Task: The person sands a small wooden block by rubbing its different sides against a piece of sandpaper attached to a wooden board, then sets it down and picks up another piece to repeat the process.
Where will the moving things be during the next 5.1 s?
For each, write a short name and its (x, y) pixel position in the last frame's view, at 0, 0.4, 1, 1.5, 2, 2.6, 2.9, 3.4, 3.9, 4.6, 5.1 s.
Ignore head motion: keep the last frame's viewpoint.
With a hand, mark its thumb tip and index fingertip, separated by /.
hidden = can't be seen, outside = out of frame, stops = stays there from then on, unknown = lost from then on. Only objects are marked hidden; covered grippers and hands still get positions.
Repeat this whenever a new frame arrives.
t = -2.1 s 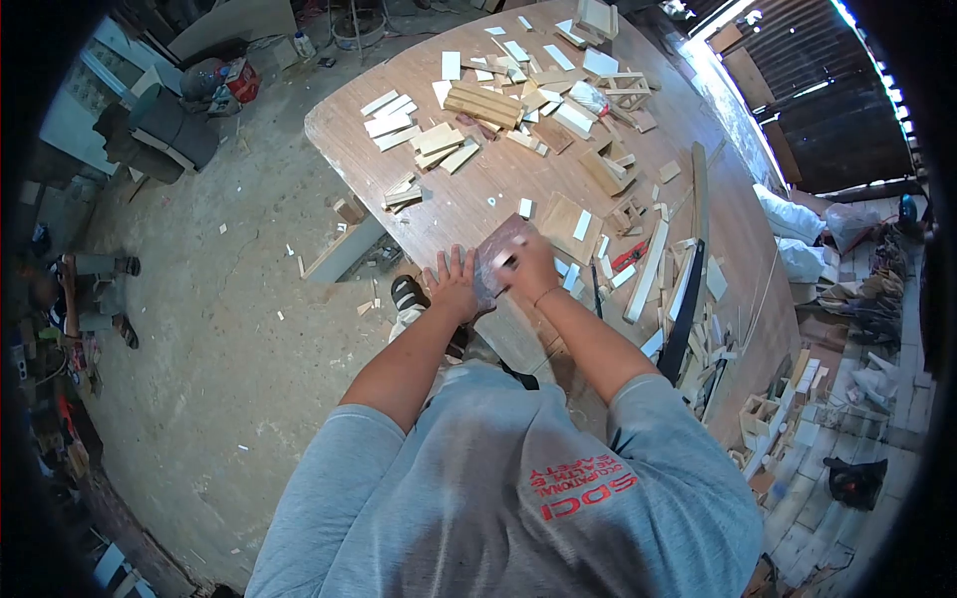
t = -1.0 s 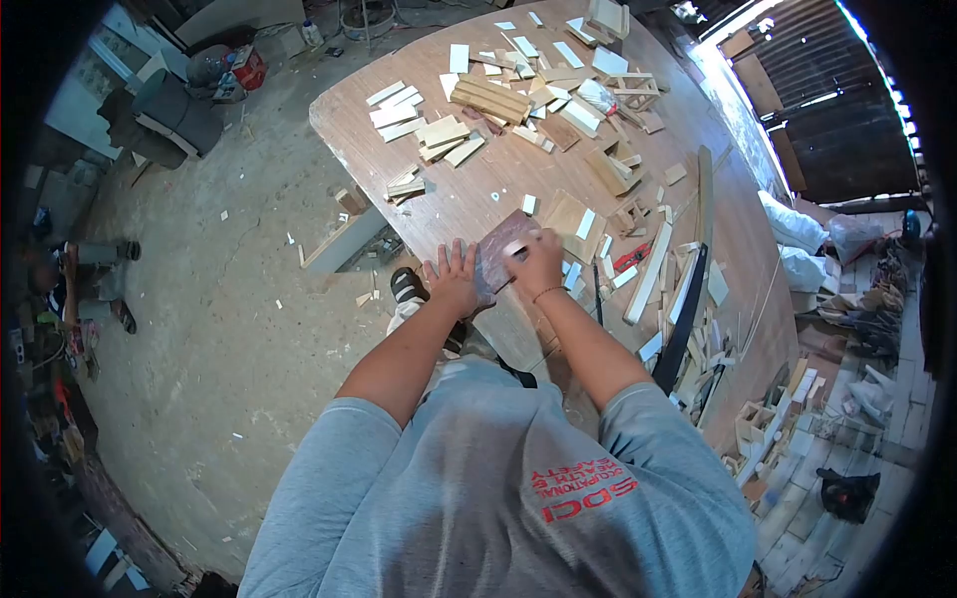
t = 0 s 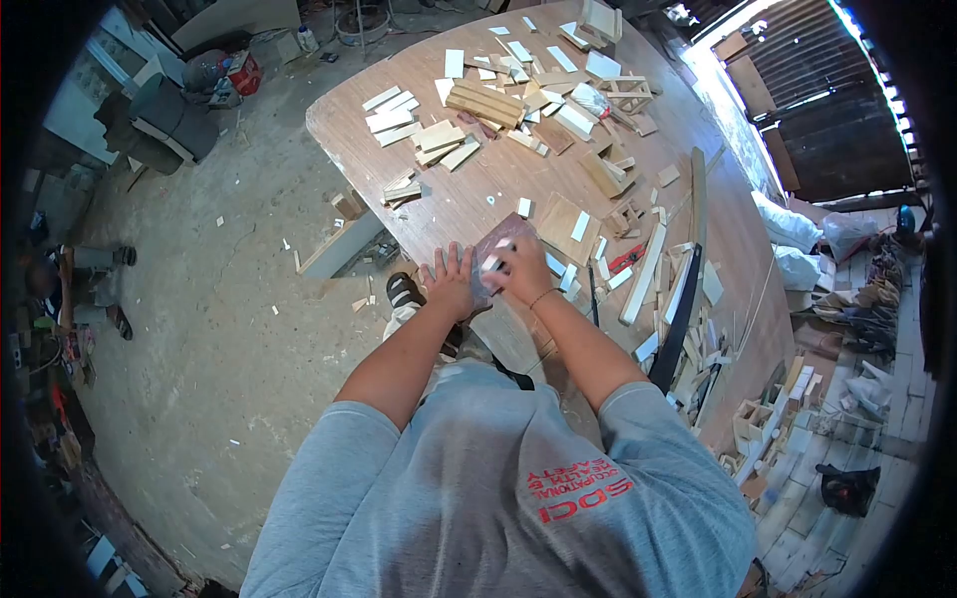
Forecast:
small white-faced wooden block: (493, 262) (511, 245) (505, 250) (507, 251) (493, 261) (511, 240) (518, 235) (548, 259) (572, 318) (579, 333) (573, 332)
right hand: (493, 268)/(502, 246) (496, 260)/(505, 242) (493, 261)/(507, 239) (499, 266)/(505, 246) (489, 272)/(495, 249) (500, 248)/(518, 234) (506, 248)/(516, 232) (598, 273)/(531, 231) (559, 367)/(590, 279) (578, 357)/(593, 320) (573, 352)/(587, 322)

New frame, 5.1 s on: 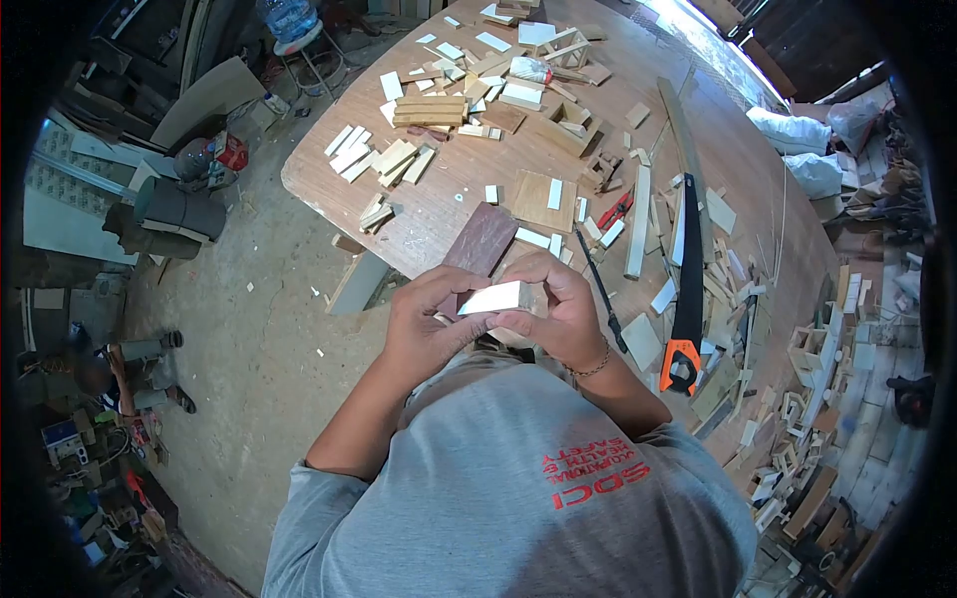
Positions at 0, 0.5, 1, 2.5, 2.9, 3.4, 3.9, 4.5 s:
small white-faced wooden block: (495, 299) (542, 241) (508, 253) (513, 245) (452, 222) (322, 250) (324, 219) (356, 152)
wooden board with maroon sandpaper: (476, 248) (476, 248) (470, 261) (459, 237) (397, 192) (332, 181) (328, 181) (341, 193)
left hand: (495, 319)/(485, 285) (438, 275)/(431, 282) (431, 302)/(431, 304) (431, 260)/(476, 248) (360, 238)/(418, 211) (299, 165)/(352, 165) (301, 161)/(340, 157) (317, 170)/(357, 158)
right hand: (498, 318)/(507, 285) (553, 246)/(560, 228) (512, 253)/(520, 245) (526, 236)/(510, 239) (437, 237)/(453, 206) (312, 270)/(312, 238) (312, 230)/(319, 204) (318, 230)/(328, 207)

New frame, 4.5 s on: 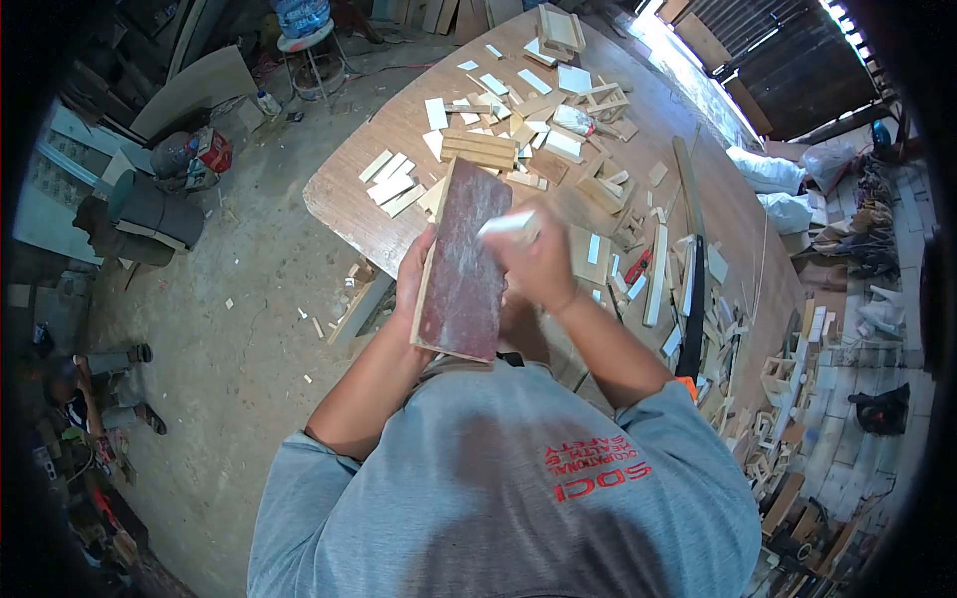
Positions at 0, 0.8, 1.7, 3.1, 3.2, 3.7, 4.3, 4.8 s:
small white-faced wooden block: (510, 229) (497, 314) (513, 282) (519, 246) (498, 318) (518, 287) (466, 319) (528, 235)
wooden board with maroon sandpaper: (464, 260) (464, 269) (482, 269) (464, 275) (464, 272) (461, 279) (453, 281) (460, 288)
left hand: (434, 228)/(493, 228) (424, 243)/(479, 242) (456, 238)/(512, 243) (428, 253)/(490, 254) (424, 243)/(484, 241) (421, 254)/(483, 250) (416, 251)/(469, 240) (420, 262)/(480, 262)
right hand: (457, 307)/(471, 283) (477, 330)/(481, 306) (485, 301)/(502, 274) (488, 264)/(506, 248) (474, 336)/(485, 310) (492, 309)/(503, 281) (445, 330)/(451, 309) (505, 249)/(515, 233)

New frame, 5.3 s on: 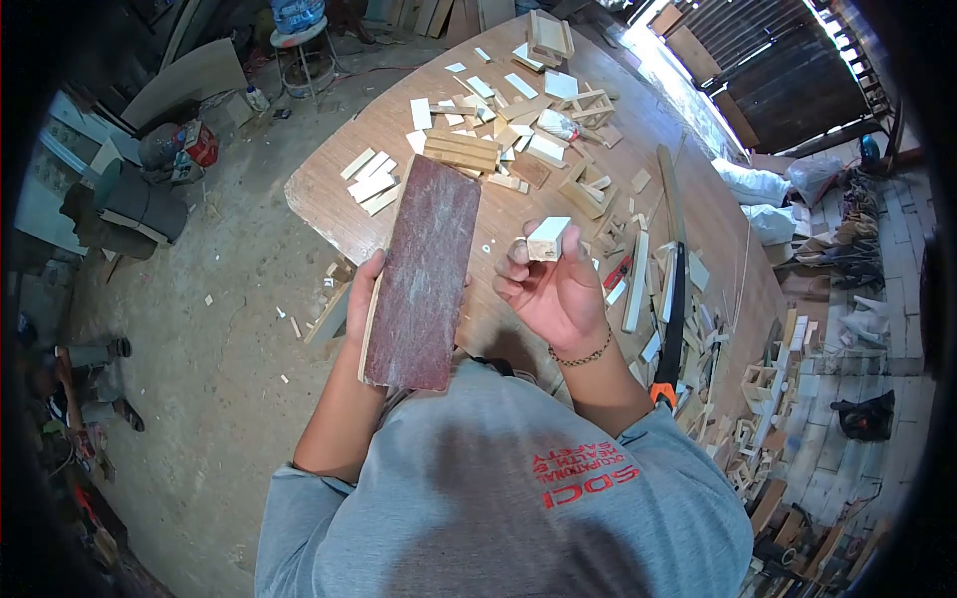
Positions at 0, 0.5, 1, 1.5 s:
small white-faced wooden block: (549, 238) (534, 262) (484, 288) (480, 340)
wooden board with maroon sandpaper: (422, 274) (422, 281) (440, 310) (447, 311)
left hand: (373, 251)/(446, 249) (373, 260)/(442, 254) (400, 273)/(466, 270) (411, 279)/(466, 272)
right hand: (579, 227)/(531, 230) (552, 260)/(519, 251) (468, 297)/(484, 277) (467, 344)/(479, 322)

